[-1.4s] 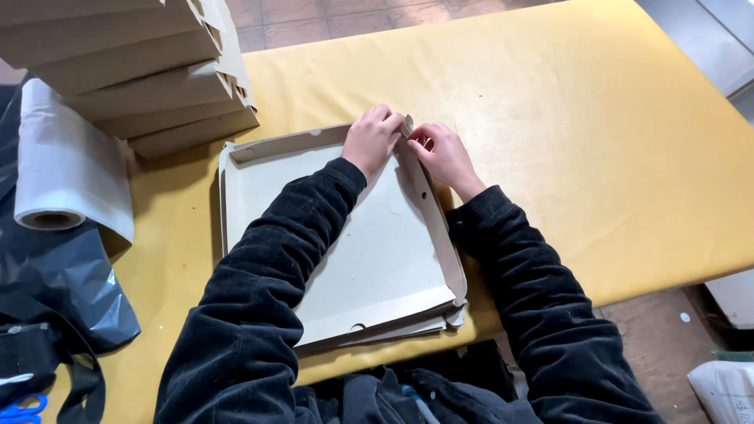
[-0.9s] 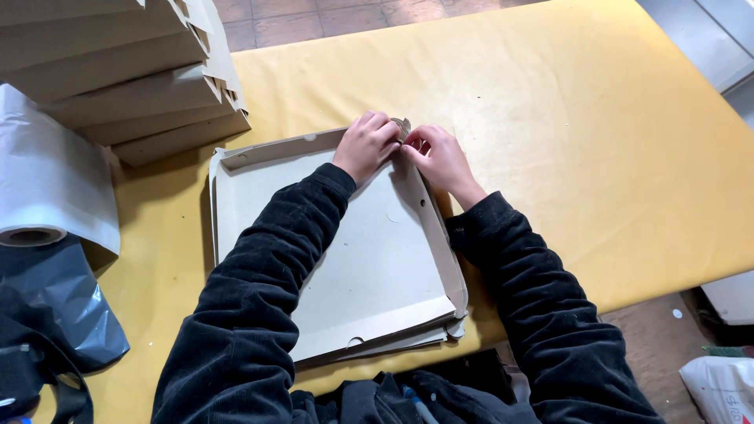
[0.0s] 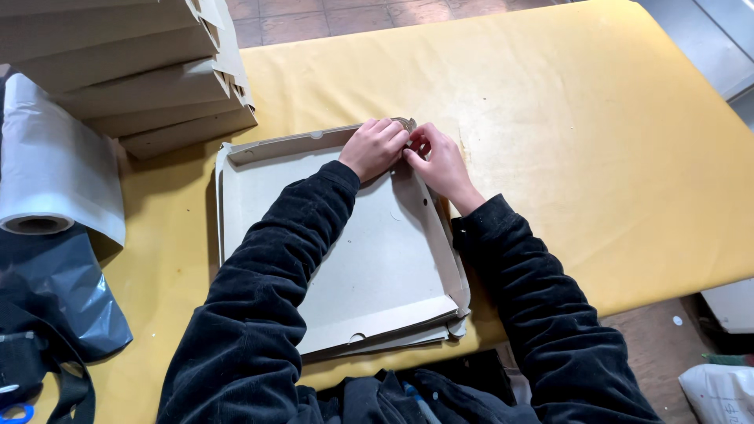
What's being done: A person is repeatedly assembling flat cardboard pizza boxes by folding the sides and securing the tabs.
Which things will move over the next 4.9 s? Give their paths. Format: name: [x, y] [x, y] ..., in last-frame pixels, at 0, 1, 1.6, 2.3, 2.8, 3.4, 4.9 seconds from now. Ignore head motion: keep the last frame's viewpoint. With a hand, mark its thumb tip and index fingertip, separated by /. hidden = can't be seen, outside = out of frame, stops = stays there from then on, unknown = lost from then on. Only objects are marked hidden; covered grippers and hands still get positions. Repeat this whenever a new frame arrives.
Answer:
left hand: [405, 142]/[400, 140] [384, 184]/[386, 172] [261, 168]/[252, 155] [242, 151]/[232, 150] [234, 149]/[233, 153] [232, 147]/[233, 154] [212, 148]/[214, 145]
right hand: [404, 154]/[411, 140] [416, 160]/[407, 142] [341, 184]/[334, 161] [263, 168]/[250, 142] [257, 165]/[247, 144] [258, 163]/[248, 144] [245, 150]/[239, 149]

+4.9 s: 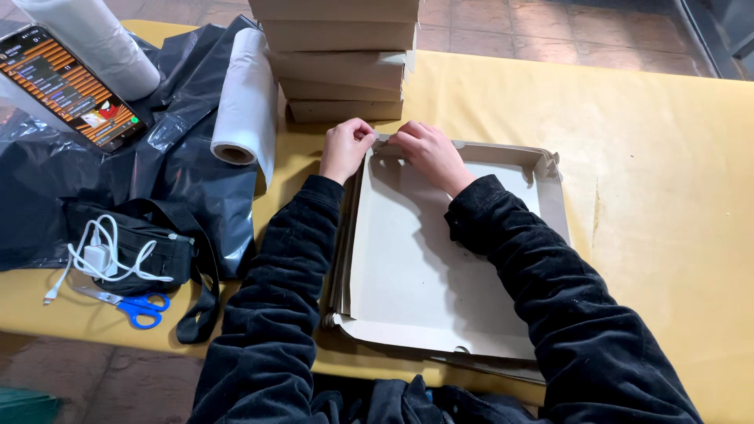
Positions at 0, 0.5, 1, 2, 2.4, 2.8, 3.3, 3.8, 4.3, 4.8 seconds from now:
cardboard pizza box with pale interior: [455, 243] [455, 240] [450, 243] [461, 247] [460, 248] [464, 250] [463, 260] [464, 261] [481, 298] [481, 298]
left hand: [372, 137]/[374, 135] [380, 154]/[385, 151] [392, 185]/[377, 151] [396, 188]/[382, 154] [399, 190]/[382, 153] [403, 231]/[393, 190] [401, 343]/[394, 286] [398, 343]/[395, 291] [432, 422]/[446, 326] [384, 344]/[444, 312]
right hand: [401, 147]/[397, 145] [405, 159]/[404, 136] [400, 164]/[400, 135] [518, 187]/[531, 156] [519, 187]/[529, 157] [529, 223]/[539, 186] [515, 346]/[522, 303] [515, 344]/[523, 303] [531, 387]/[539, 336] [578, 375]/[516, 334]

